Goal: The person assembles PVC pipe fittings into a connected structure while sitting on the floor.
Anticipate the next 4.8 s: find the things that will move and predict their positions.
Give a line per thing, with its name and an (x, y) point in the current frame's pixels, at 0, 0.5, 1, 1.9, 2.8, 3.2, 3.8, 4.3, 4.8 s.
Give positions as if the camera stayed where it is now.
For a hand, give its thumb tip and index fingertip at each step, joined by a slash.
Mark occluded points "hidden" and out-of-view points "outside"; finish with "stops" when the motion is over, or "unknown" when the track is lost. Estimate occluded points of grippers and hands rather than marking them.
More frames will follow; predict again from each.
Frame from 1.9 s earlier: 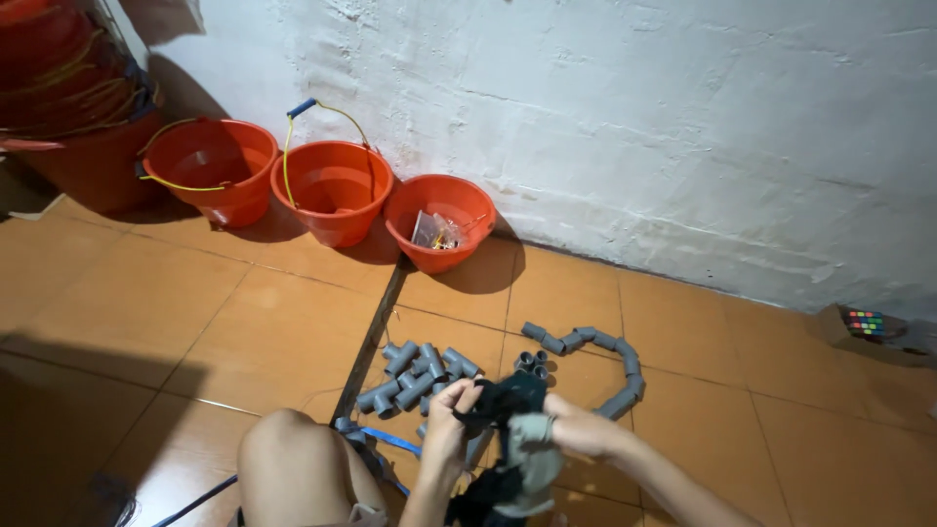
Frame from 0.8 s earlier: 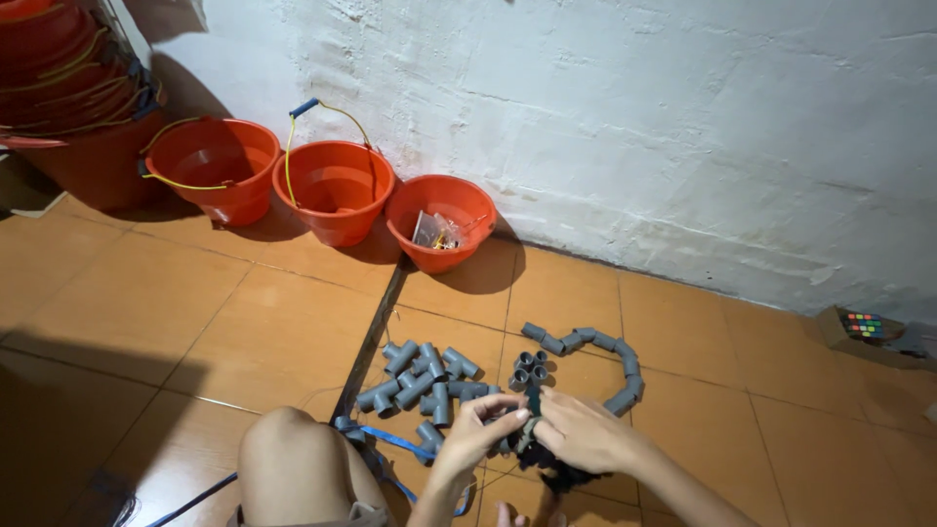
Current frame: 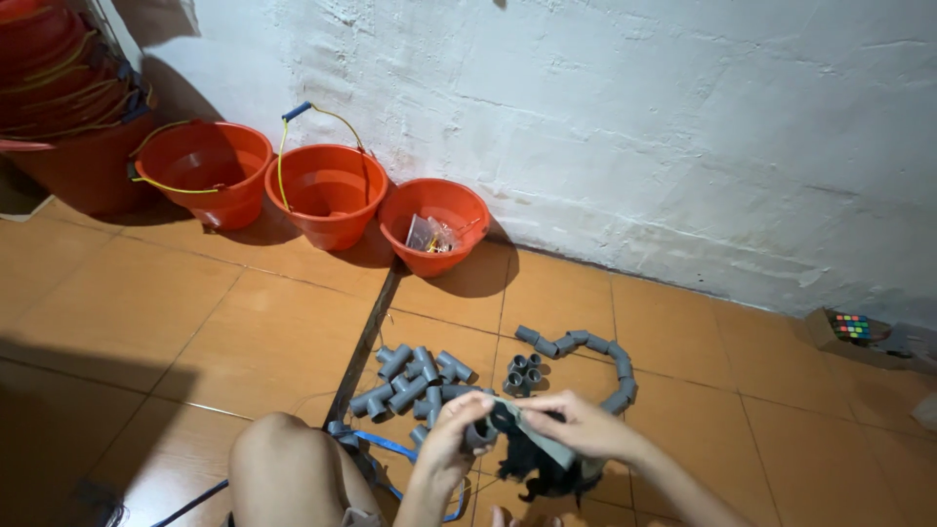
grey and dark green cloth rag: (545, 454) (545, 414) (530, 459) (532, 447) (500, 440) (523, 485) (521, 448) (505, 437) (524, 493)
grey PVC pipe coupling: (479, 432) (485, 414) (483, 417) (481, 423) (476, 419) (475, 424) (489, 421) (475, 416) (478, 430)
left hand: (491, 400)/(495, 404) (482, 388)/(496, 391) (471, 393)/(483, 395) (468, 380)/(487, 388) (454, 392)/(473, 404) (470, 400)/(480, 415) (480, 386)/(495, 401) (455, 395)/(474, 404) (466, 398)/(481, 421)
right hand: (526, 420)/(505, 410) (538, 372)/(533, 343) (510, 413)/(497, 389) (516, 414)/(501, 393) (495, 437)/(485, 423) (489, 445)/(485, 448) (504, 423)/(502, 426) (489, 434)/(491, 434) (490, 456)/(500, 459)

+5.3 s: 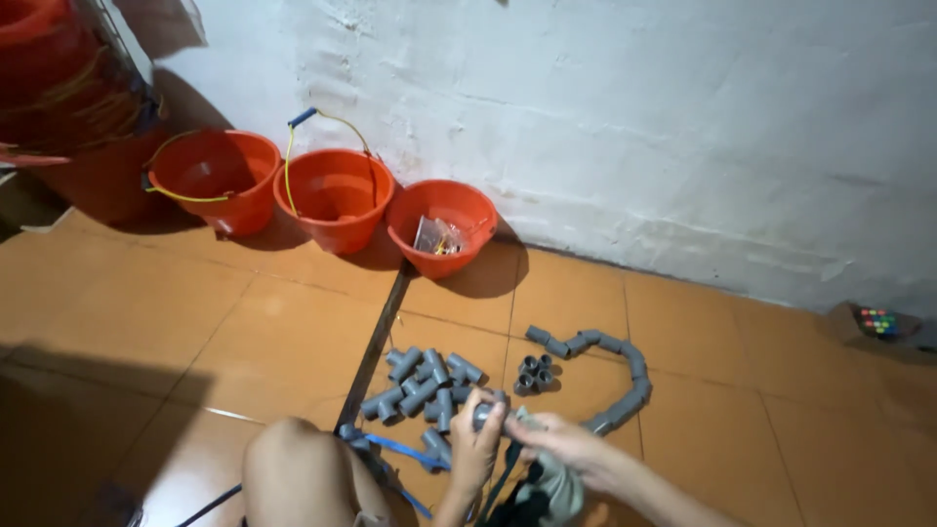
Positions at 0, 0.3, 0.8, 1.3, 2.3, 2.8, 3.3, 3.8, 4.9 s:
grey and dark green cloth rag: (542, 483) (536, 496) (556, 484) (572, 426) (545, 450) (560, 482) (564, 451) (524, 488) (578, 414)
grey PVC pipe coupling: (488, 416) (486, 422) (509, 406) (505, 421) (504, 433) (509, 407) (505, 392) (476, 405) (489, 412)
left hand: (501, 408)/(502, 409) (484, 399)/(491, 421) (510, 419)/(511, 393) (488, 395)/(503, 420) (491, 400)/(500, 432) (496, 410)/(509, 404) (488, 400)/(508, 399) (477, 417)/(496, 402) (472, 396)/(482, 422)
right hand: (513, 418)/(517, 432) (501, 454)/(517, 456) (531, 407)/(525, 414) (526, 447)/(528, 435) (527, 462)/(541, 458) (525, 422)/(531, 432) (519, 423)/(518, 421) (490, 454)/(499, 462) (489, 436)/(510, 428)

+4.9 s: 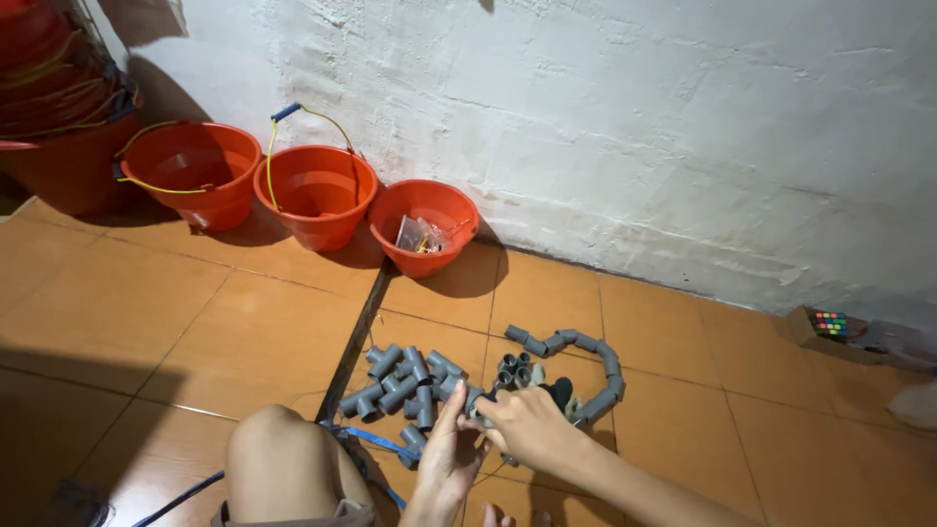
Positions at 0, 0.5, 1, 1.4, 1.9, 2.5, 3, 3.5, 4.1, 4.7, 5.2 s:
grey and dark green cloth rag: (556, 401) (501, 487) (520, 469) (557, 416) (513, 476) (509, 444) (523, 452) (552, 450) (523, 474) (513, 482) (515, 435)
grey PVC pipe coupling: (471, 401) (466, 386) (473, 379) (472, 396) (461, 399) (463, 403) (460, 406) (464, 406) (470, 404) (469, 413) (474, 405)
left hand: (455, 386)/(464, 411) (457, 388)/(468, 398) (471, 390)/(482, 365) (460, 385)/(464, 405) (479, 395)/(481, 384) (485, 401)/(485, 380) (476, 397)/(480, 399) (456, 380)/(473, 390) (457, 386)/(468, 399) (456, 391)/(470, 403) (462, 383)/(484, 393)
right hand: (472, 423)/(491, 415) (478, 415)/(491, 426) (492, 395)/(490, 413) (500, 424)/(493, 407) (500, 391)/(490, 371) (495, 394)/(493, 393) (491, 418)/(517, 435) (535, 396)/(510, 354) (487, 409)/(484, 400) (475, 435)/(487, 441) (491, 425)/(487, 426)

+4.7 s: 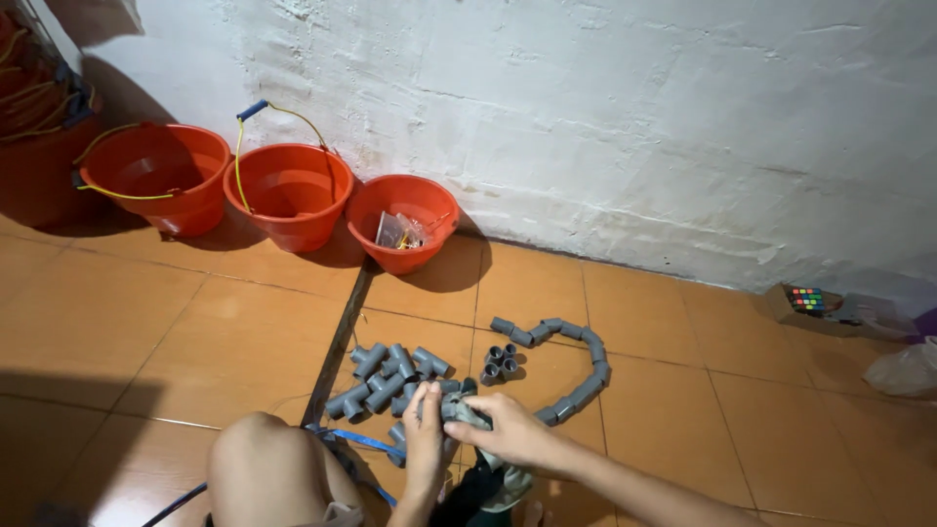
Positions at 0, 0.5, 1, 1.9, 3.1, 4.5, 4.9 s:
grey and dark green cloth rag: (495, 477) (496, 430) (509, 448) (491, 460) (509, 471) (516, 477) (501, 426)
grey PVC pipe coupling: (449, 410) (453, 402) (455, 392) (446, 410) (455, 399) stops
right hand: (454, 433)/(467, 438) (471, 422)/(466, 423) (464, 414)/(472, 416) (477, 430)/(469, 428) (473, 412)/(479, 419) (472, 421)/(477, 418) (474, 406)/(480, 415)

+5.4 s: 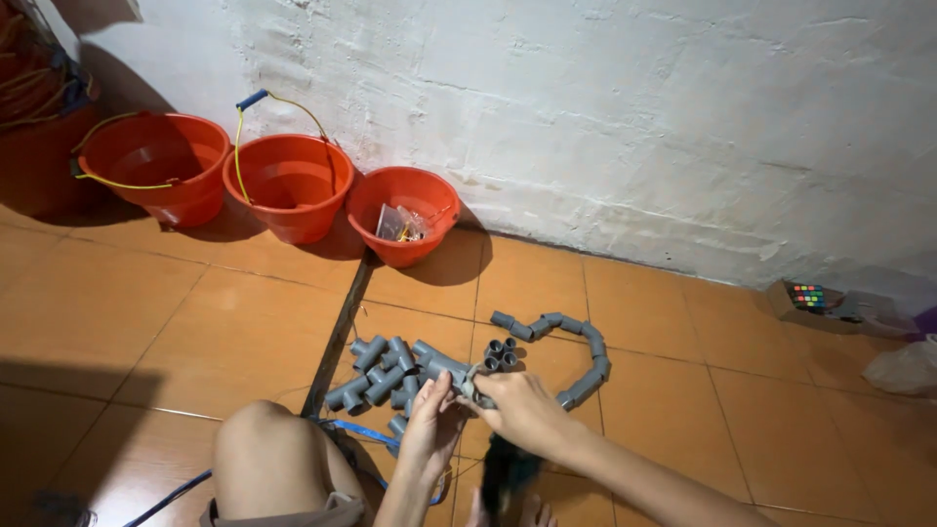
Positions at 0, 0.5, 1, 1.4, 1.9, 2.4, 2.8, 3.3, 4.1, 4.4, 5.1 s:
grey and dark green cloth rag: (507, 461) (527, 454) (477, 398) (514, 466) (493, 437) (499, 478) (521, 417) (500, 476) (502, 468) (485, 439) (489, 454)
grey PVC pipe coupling: (452, 378) (425, 376) (452, 400) (451, 422) (455, 409) (457, 410) (459, 421) (458, 400) (453, 393) stops
left hand: (441, 376)/(447, 389) (418, 367)/(430, 368) (464, 389)/(474, 391) (459, 390)/(459, 412) (447, 380)/(468, 386) (455, 382)/(457, 402) (454, 382)/(467, 410) (446, 377)/(458, 391) (440, 372)/(459, 389) (436, 369)/(453, 392) (441, 370)/(461, 386)
right hand: (475, 402)/(479, 401) (500, 379)/(498, 385) (484, 387)/(475, 373) (478, 439)/(469, 434) (495, 404)/(470, 387) (465, 429)/(460, 430) (467, 441)/(484, 442) (470, 414)/(477, 425) (470, 410)/(474, 386) (494, 423)/(470, 406) (476, 410)/(462, 389)

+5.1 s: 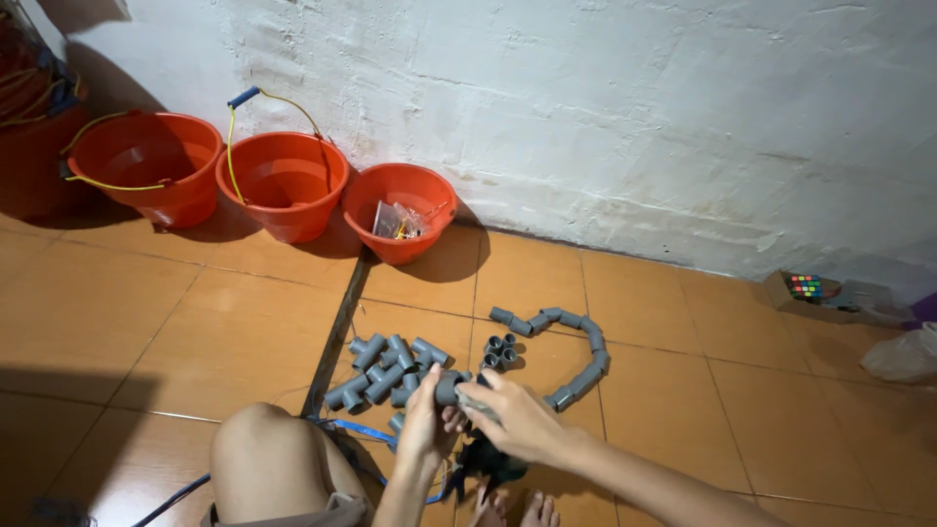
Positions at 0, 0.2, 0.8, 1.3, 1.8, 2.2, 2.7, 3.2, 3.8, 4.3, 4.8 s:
grey and dark green cloth rag: (486, 451) (494, 451) (489, 460) (511, 452) (530, 397) (508, 468) (518, 449) (513, 408) (514, 466) (510, 431) (505, 435)
left hand: (436, 367)/(457, 383) (434, 372)/(450, 384) (433, 375)/(456, 390) (457, 379)/(467, 378) (454, 374)/(471, 395) (452, 379)/(466, 390) (464, 386)/(468, 362) (445, 374)/(456, 406) (458, 379)/(469, 386) (449, 371)/(468, 389) (431, 371)/(437, 372)
right hand: (472, 407)/(458, 387) (469, 412)/(462, 408) (463, 426)/(465, 424) (474, 391)/(480, 407) (477, 410)/(487, 412) (470, 413)/(484, 423) (480, 390)/(487, 403) (471, 431)/(477, 422) (470, 403)/(477, 415) (476, 402)/(480, 410) (481, 414)/(471, 405)

